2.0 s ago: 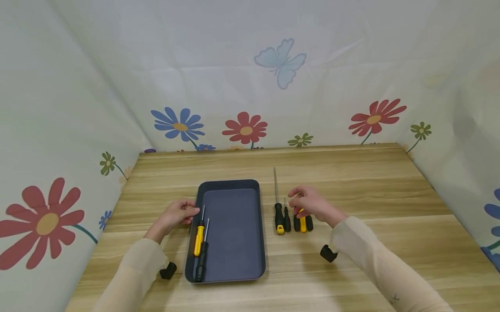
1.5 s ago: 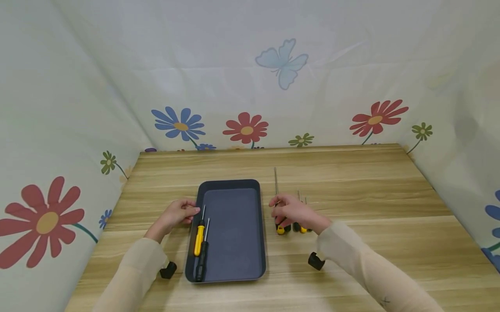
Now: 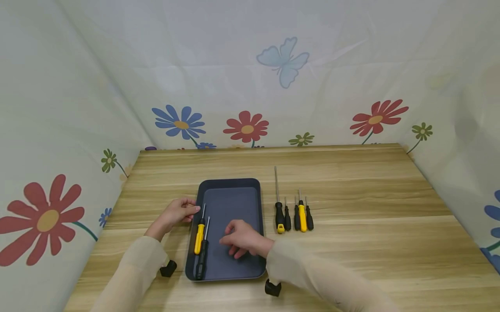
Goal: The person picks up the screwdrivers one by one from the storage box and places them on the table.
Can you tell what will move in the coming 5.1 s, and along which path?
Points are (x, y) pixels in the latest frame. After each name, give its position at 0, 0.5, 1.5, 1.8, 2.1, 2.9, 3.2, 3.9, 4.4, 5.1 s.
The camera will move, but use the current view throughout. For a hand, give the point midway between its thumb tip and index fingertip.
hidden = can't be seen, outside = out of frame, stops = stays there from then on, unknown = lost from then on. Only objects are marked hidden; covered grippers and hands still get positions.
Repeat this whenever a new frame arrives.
black-handled screwdriver: (203, 251) (203, 251) (204, 251) (203, 251) (204, 251) (207, 249) (212, 248) (218, 243) (231, 233) (252, 219)
right hand: (219, 236) (208, 239) (199, 242) (199, 245) (198, 246) (199, 245) (205, 245) (212, 239) (224, 229) (246, 214)

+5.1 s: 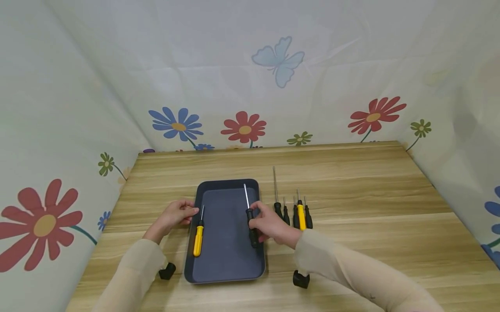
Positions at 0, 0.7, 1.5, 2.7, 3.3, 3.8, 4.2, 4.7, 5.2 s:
black-handled screwdriver: (251, 219) (274, 207) (298, 203) (316, 207) (315, 209) stops
right hand: (244, 215) (268, 205) (292, 199) (309, 202) (307, 205) (306, 206) (306, 206) (308, 206) (312, 201)

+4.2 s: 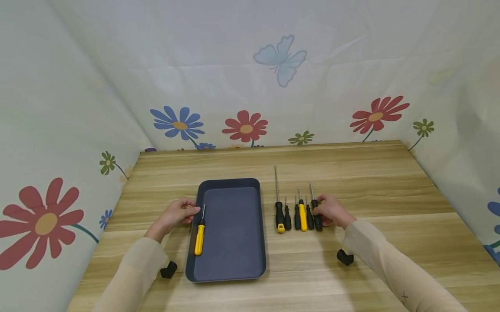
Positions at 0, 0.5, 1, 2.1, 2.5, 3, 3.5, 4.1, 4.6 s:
right hand: (307, 206) (309, 206) (313, 200) (286, 199) (274, 201) (256, 207) (240, 212) (223, 217) (210, 223)

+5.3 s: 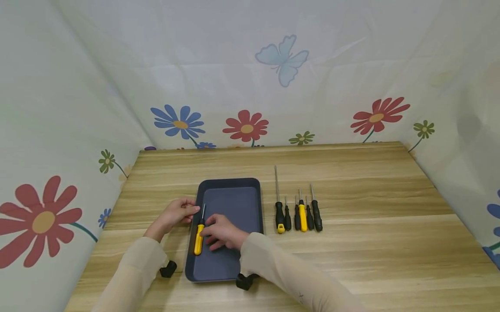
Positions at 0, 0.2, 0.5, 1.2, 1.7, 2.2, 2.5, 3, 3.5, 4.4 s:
yellow-handled screwdriver: (200, 232) (200, 232) (200, 234) (198, 238) (199, 240) (206, 240) (211, 235) (225, 227) (240, 220) (273, 209)
right hand: (199, 227) (198, 228) (196, 229) (193, 236) (194, 239) (201, 241) (206, 236) (220, 229) (235, 222) (267, 209)

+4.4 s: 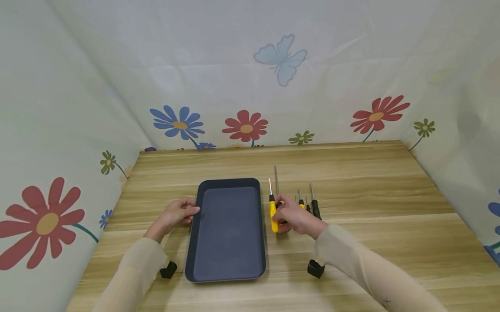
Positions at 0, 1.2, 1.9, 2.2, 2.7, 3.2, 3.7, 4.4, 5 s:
yellow-handled screwdriver: (273, 209) (313, 200) (326, 201) (327, 203) (326, 207) stops
right hand: (267, 209) (306, 199) (319, 200) (320, 204) (319, 207) stops

